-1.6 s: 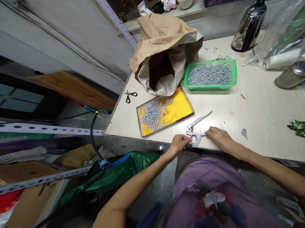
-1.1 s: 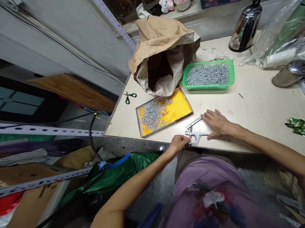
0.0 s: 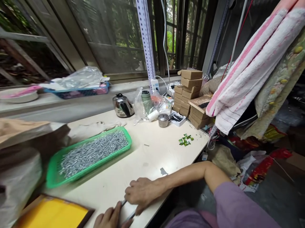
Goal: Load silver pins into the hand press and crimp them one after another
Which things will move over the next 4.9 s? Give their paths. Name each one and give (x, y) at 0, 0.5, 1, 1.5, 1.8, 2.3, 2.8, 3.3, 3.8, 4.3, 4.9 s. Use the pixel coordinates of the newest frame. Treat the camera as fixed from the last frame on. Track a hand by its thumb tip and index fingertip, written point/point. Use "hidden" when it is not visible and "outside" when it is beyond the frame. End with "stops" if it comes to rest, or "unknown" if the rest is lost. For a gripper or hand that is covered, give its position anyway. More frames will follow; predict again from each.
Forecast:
silver hand press pliers: (126, 210) (123, 217) outside outside outside outside outside outside outside outside outside
right hand: (131, 215)/(133, 200) (133, 207)/(136, 206) (128, 194)/(129, 193) outside outside (60, 162)/(51, 160) outside (126, 224)/(127, 226) outside/(124, 224) (135, 222)/(113, 204) (132, 218)/(113, 213)

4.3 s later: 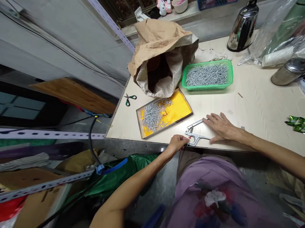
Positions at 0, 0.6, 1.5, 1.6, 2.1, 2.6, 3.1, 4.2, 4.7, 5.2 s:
silver hand press pliers: (195, 133) (196, 134) (202, 130) (202, 130) (194, 130) (194, 132) (192, 133) (194, 132) stops
left hand: (189, 139)/(187, 144) (189, 138)/(188, 139) (206, 134)/(205, 129) (206, 131)/(204, 130) (209, 137)/(209, 130) (218, 153)/(219, 147) (165, 120)/(167, 122) (192, 138)/(189, 140) (191, 140)/(189, 143) (190, 139)/(189, 144)
right hand: (209, 141)/(202, 120) (209, 138)/(202, 125) (211, 132)/(210, 129) (209, 129)/(210, 130) (210, 122)/(207, 120) (192, 137)/(193, 137) (188, 105)/(186, 108) (211, 134)/(207, 138) (206, 137)/(204, 129) (208, 136)/(207, 124)

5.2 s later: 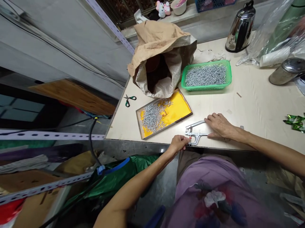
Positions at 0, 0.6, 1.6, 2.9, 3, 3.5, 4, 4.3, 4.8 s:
silver hand press pliers: (195, 132) (204, 130) (197, 131) (192, 133) (192, 133) (195, 133) stops
silver pin: hidden hidden hidden hidden hidden (182, 135) (188, 137) (190, 136) (191, 138)
left hand: (190, 139)/(189, 143) (205, 137)/(206, 124) (208, 138)/(210, 129) (163, 122)/(163, 125) (162, 121)/(163, 125) (184, 135)/(183, 136) (191, 136)/(188, 138) (193, 137)/(191, 139) (193, 140)/(190, 143)
right hand: (207, 135)/(206, 123) (212, 139)/(208, 125) (212, 127)/(212, 123) (200, 107)/(197, 106) (201, 125)/(201, 127) (206, 136)/(205, 139) (207, 133)/(205, 135) stops

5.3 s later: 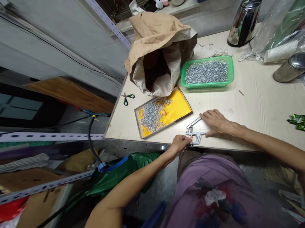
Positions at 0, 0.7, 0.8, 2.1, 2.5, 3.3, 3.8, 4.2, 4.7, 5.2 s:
silver hand press pliers: (196, 130) (202, 129) (203, 128) (196, 131) (196, 131) (196, 134) (195, 132) (195, 132) (195, 132) (205, 130)
left hand: (192, 140)/(191, 142) (203, 135)/(204, 122) (203, 135)/(204, 120) (214, 146)/(217, 136) (213, 160)/(216, 153) (170, 116)/(172, 117) (190, 136)/(189, 140) (191, 139)/(188, 142) (190, 139)/(187, 143) (204, 136)/(207, 123)
right hand: (205, 135)/(200, 116) (207, 135)/(205, 123) (210, 136)/(206, 121) (210, 116)/(211, 117) (190, 139)/(193, 141) (199, 125)/(196, 123) (206, 136)/(206, 137) (206, 137)/(206, 137) (208, 138)/(203, 122) (210, 140)/(206, 123)

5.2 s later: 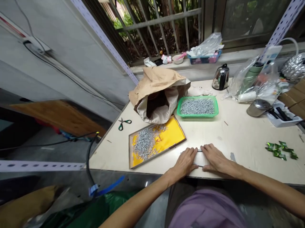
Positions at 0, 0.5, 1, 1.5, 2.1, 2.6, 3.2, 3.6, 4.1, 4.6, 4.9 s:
silver hand press pliers: (197, 158) (197, 159) (190, 158) (187, 160) (186, 161) (187, 160) stops
silver pin: hidden hidden hidden hidden hidden (170, 152) (182, 166) stops
left hand: (198, 165)/(200, 150) (199, 163)/(199, 160) (199, 167)/(203, 161) (204, 179)/(208, 175) (158, 135)/(158, 137) (169, 154)/(169, 155) (183, 167)/(181, 168) (185, 168)/(184, 170) (184, 169)/(182, 172) stops
right hand: (203, 169)/(198, 150) (203, 163)/(202, 159) (204, 160)/(203, 151) (183, 166)/(185, 168) (190, 111)/(188, 110) (199, 169)/(197, 167) (203, 163)/(201, 167) (203, 163)/(201, 167) (203, 163)/(201, 166) (203, 168)/(196, 145) (203, 165)/(198, 147)

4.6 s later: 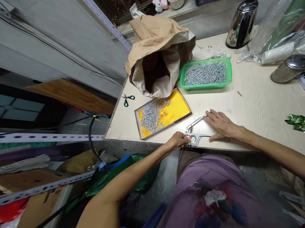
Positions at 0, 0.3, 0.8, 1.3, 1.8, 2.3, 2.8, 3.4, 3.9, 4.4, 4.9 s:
silver hand press pliers: (195, 132) (195, 132) (200, 130) (206, 132) (202, 130) (194, 131) (192, 133) (188, 133) (188, 133) (193, 133) (193, 133)
silver pin: hidden hidden hidden hidden hidden hidden hidden hidden (168, 105) (186, 136) (188, 138)
left hand: (193, 141)/(188, 143) (192, 141)/(188, 143) (200, 137)/(200, 130) (204, 137)/(205, 128) (204, 134)/(201, 133) (207, 139)/(210, 130) (218, 150)/(216, 140) (163, 108)/(165, 108) (167, 106)/(168, 107) (188, 136)/(187, 138) (189, 140)/(188, 142)
right hand: (209, 140)/(203, 118) (209, 137)/(205, 120) (209, 136)/(208, 127) (212, 138)/(211, 130) (209, 130)/(210, 134) (210, 126)/(207, 121) (191, 134)/(192, 134) (184, 107)/(182, 106) (191, 94)/(189, 93) (207, 137)/(208, 139) (209, 136)/(207, 139)

